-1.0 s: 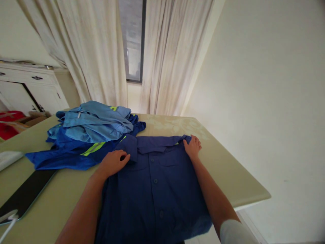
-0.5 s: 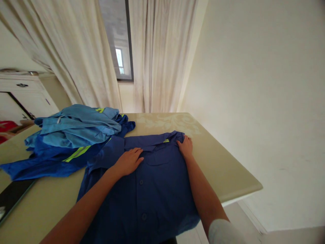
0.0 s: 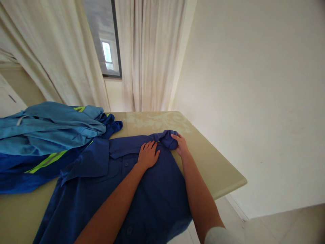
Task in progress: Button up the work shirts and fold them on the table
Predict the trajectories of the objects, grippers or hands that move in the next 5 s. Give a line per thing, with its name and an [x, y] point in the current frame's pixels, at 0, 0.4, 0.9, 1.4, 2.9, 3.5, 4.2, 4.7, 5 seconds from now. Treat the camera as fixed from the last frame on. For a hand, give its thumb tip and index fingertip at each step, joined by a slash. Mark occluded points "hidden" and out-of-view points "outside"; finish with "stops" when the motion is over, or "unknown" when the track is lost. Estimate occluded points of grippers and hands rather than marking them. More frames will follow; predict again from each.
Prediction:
navy blue work shirt: [127, 186] [127, 188] [126, 186] [126, 186] [127, 187] [125, 188] [125, 188] [129, 191] [130, 192]
left hand: [159, 151]/[158, 143] [158, 151]/[158, 144] [158, 151]/[158, 143] [158, 151]/[159, 143] [159, 152]/[160, 145] [158, 154]/[160, 145] [159, 155]/[161, 146] [143, 137]/[144, 137] [150, 144]/[150, 137]
right hand: [171, 136]/[173, 133] [171, 135]/[173, 133] [179, 133]/[184, 129] [167, 139]/[165, 134] [172, 135]/[173, 132] [150, 152]/[151, 139] [151, 146]/[150, 151] [153, 146]/[151, 142] [154, 149]/[153, 141]

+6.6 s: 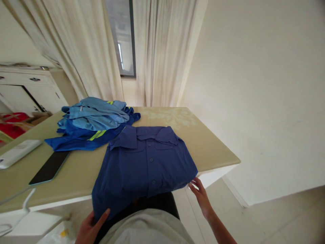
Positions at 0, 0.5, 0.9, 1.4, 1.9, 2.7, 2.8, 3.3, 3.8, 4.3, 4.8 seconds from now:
navy blue work shirt: [145, 165] [147, 154] [146, 140] [143, 154] [142, 153] [175, 145] [182, 141] [188, 124] stops
light blue work shirt with yellow stripe: [96, 114] [96, 114] [96, 114] [96, 114] [96, 114] [96, 114] [96, 114] [96, 114] [96, 114] [137, 127] [152, 142]
left hand: [109, 205]/[106, 207] [95, 153]/[96, 151] [109, 143]/[106, 140] [105, 162]/[103, 158] [111, 140]/[107, 136] [108, 157]/[110, 154] [109, 158]/[111, 155] [113, 159]/[114, 158] [105, 130]/[105, 125] [153, 152]/[160, 145] [135, 142]/[138, 142]
right hand: [190, 182]/[191, 178] [194, 153]/[192, 156] [186, 138]/[187, 137] [185, 153]/[186, 146] [178, 134]/[178, 130] [188, 139]/[183, 136] [190, 138]/[184, 133] [178, 131]/[177, 128] [156, 136]/[155, 132] [158, 131]/[156, 132] [158, 132]/[159, 130]

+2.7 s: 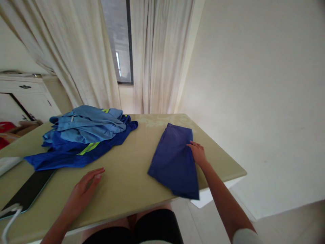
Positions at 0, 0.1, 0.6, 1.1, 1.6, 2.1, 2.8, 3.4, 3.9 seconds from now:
navy blue work shirt: [176, 159] [183, 155] [189, 133] [191, 133] stops
light blue work shirt with yellow stripe: [90, 124] [90, 124] [90, 124] [90, 124] [134, 140] [150, 156] [136, 148] [137, 170] [149, 181]
left hand: [99, 178]/[103, 172] [100, 178]/[103, 174] [105, 180]/[107, 177] [98, 144]/[98, 138] [152, 170]/[160, 161] [131, 158]/[135, 157] [85, 117]/[88, 106] [106, 162]/[103, 159] [134, 148]/[136, 132]
right hand: [190, 151]/[184, 147] [191, 150]/[184, 144] [178, 141]/[177, 138] [154, 148]/[153, 143] [157, 143]/[155, 143] [157, 144]/[158, 142] [186, 126]/[185, 120] [158, 177]/[155, 176] [144, 153]/[143, 151]

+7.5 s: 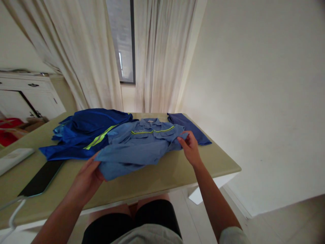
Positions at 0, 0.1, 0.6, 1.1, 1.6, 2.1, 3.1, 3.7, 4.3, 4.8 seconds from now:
light blue work shirt with yellow stripe: [145, 146] [142, 145] [144, 151] [146, 152] [150, 165] [150, 165] [148, 160] [151, 158] stops
left hand: [104, 155]/[108, 152] [102, 153]/[107, 150] [113, 172]/[109, 160] [98, 172]/[99, 161] unknown
right hand: [178, 138]/[179, 135] [178, 135]/[181, 129] [176, 164]/[173, 150] [192, 153]/[188, 145] [208, 178]/[198, 167] [200, 166]/[196, 155] [153, 141]/[152, 140] [153, 143]/[151, 136] stops

